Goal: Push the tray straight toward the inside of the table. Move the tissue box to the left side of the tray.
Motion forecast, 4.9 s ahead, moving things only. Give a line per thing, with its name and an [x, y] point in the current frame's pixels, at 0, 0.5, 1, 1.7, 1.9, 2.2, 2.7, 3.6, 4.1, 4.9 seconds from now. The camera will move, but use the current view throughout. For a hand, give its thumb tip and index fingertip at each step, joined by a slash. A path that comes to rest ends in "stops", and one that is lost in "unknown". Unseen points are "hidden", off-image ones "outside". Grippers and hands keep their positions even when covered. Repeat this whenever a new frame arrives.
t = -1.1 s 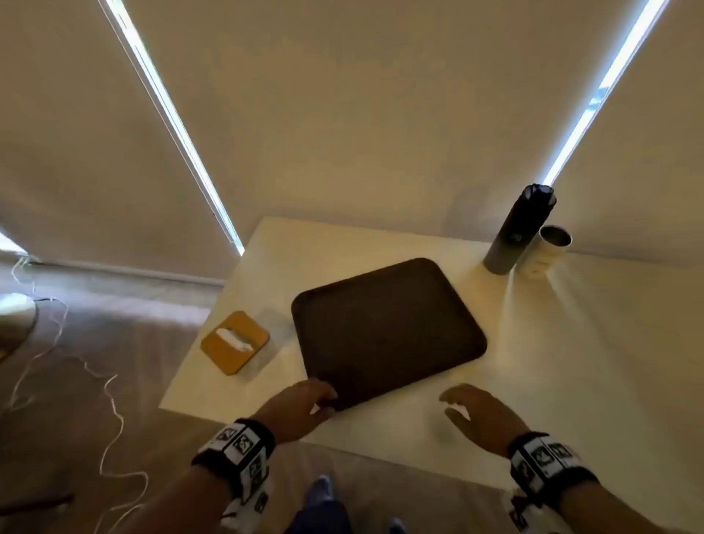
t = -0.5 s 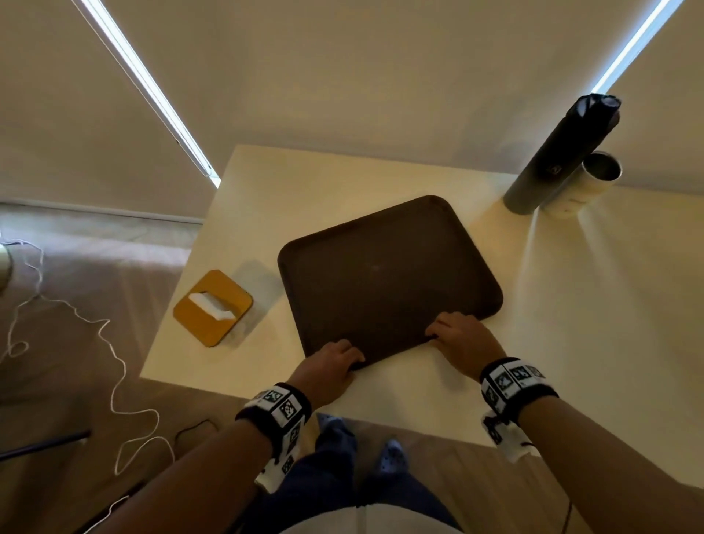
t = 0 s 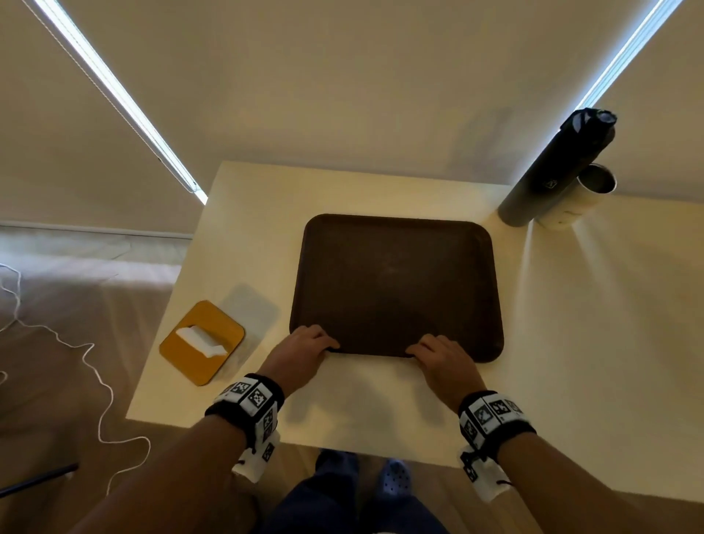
dark brown tray: [396, 284] [392, 242] [387, 236] [392, 238] stops
tissue box with wooden lid: [202, 342] [202, 342] [202, 342] [202, 342] [202, 342] [202, 342] [202, 335] [233, 203] [244, 183] [240, 178]
left hand: [326, 348]/[338, 341] [321, 299]/[332, 294] [318, 290]/[327, 285] [311, 306]/[311, 286] [277, 337]/[270, 313] [219, 384]/[174, 344] [211, 381]/[162, 311] [232, 240]/[207, 177] [243, 218]/[219, 159] [224, 198]/[218, 177]
right hand: [420, 367]/[410, 354] [407, 311]/[403, 305] [401, 303]/[397, 296] [357, 315]/[359, 291] [318, 339]/[319, 307] [269, 371]/[269, 327] [229, 354]/[234, 309] [255, 213]/[266, 191] [267, 194]/[276, 175] [238, 215]/[263, 185]

